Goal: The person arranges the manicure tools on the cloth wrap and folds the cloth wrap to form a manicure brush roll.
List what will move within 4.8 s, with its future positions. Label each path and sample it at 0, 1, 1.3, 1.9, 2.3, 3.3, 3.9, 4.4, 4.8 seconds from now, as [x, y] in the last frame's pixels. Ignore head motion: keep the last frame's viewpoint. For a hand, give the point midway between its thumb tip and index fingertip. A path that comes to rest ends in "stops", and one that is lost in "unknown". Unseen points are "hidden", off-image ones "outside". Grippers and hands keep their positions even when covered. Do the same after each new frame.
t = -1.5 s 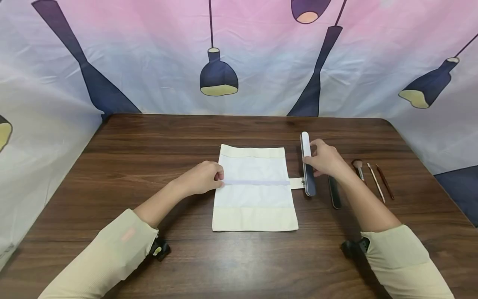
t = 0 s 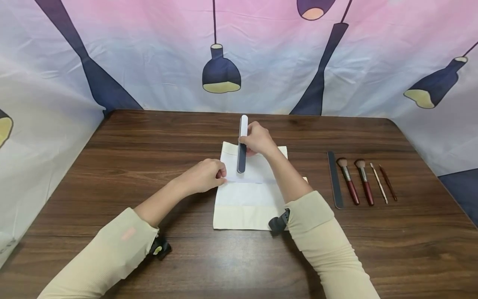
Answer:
white and gray nail buffer: [243, 144] [234, 155] [234, 159] [232, 165] [232, 169] [232, 176] stops
right hand: [237, 135] [230, 146] [229, 150] [228, 152] [228, 160] [242, 158] [319, 161] [330, 175] unknown

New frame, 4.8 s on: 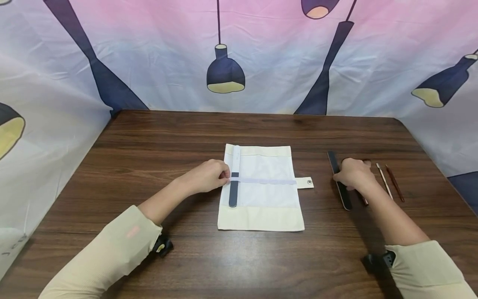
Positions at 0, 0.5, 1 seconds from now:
black nail file: [335, 174] [329, 168] [296, 143]
left hand: [222, 181] [229, 177] [238, 181]

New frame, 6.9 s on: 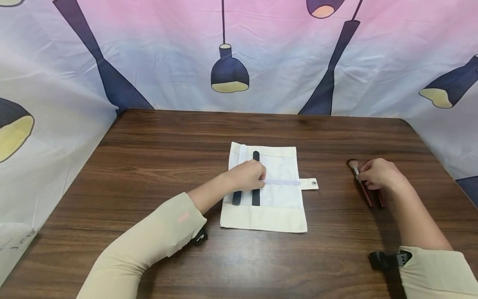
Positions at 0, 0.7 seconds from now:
red-handled brush: [361, 182] [350, 167]
right hand: [354, 175] [343, 161]

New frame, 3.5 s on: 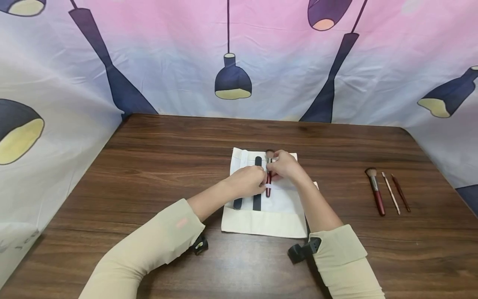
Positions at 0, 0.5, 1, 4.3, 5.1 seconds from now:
red-handled brush: [269, 173] [271, 172] [272, 177] [272, 195] [272, 195]
red-handled brush: [376, 191] [376, 191] [376, 191] [370, 191] [325, 161]
left hand: [255, 188] [255, 187] [255, 187] [256, 186] [267, 190]
right hand: [266, 162] [264, 162] [266, 170] [359, 178] [324, 148]

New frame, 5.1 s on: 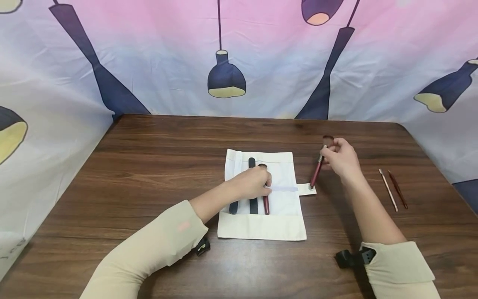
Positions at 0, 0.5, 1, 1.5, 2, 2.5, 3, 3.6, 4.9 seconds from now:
red-handled brush: [321, 160] [297, 153] [287, 153] [282, 161] [279, 167] [276, 177] [276, 183] [276, 189] [271, 198]
right hand: [320, 147] [300, 141] [289, 139] [281, 145] [277, 150] [270, 159] [270, 166] [269, 174] unknown

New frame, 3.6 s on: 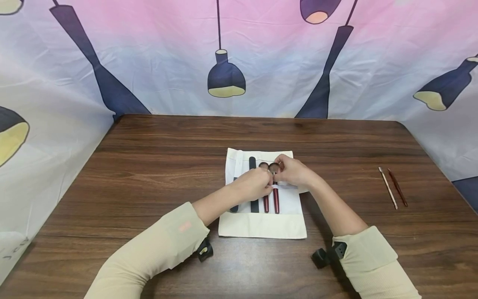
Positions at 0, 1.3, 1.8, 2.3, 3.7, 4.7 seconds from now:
silver cuticle pusher: [388, 188] [388, 188] [384, 186] [381, 184] [299, 154] [284, 169]

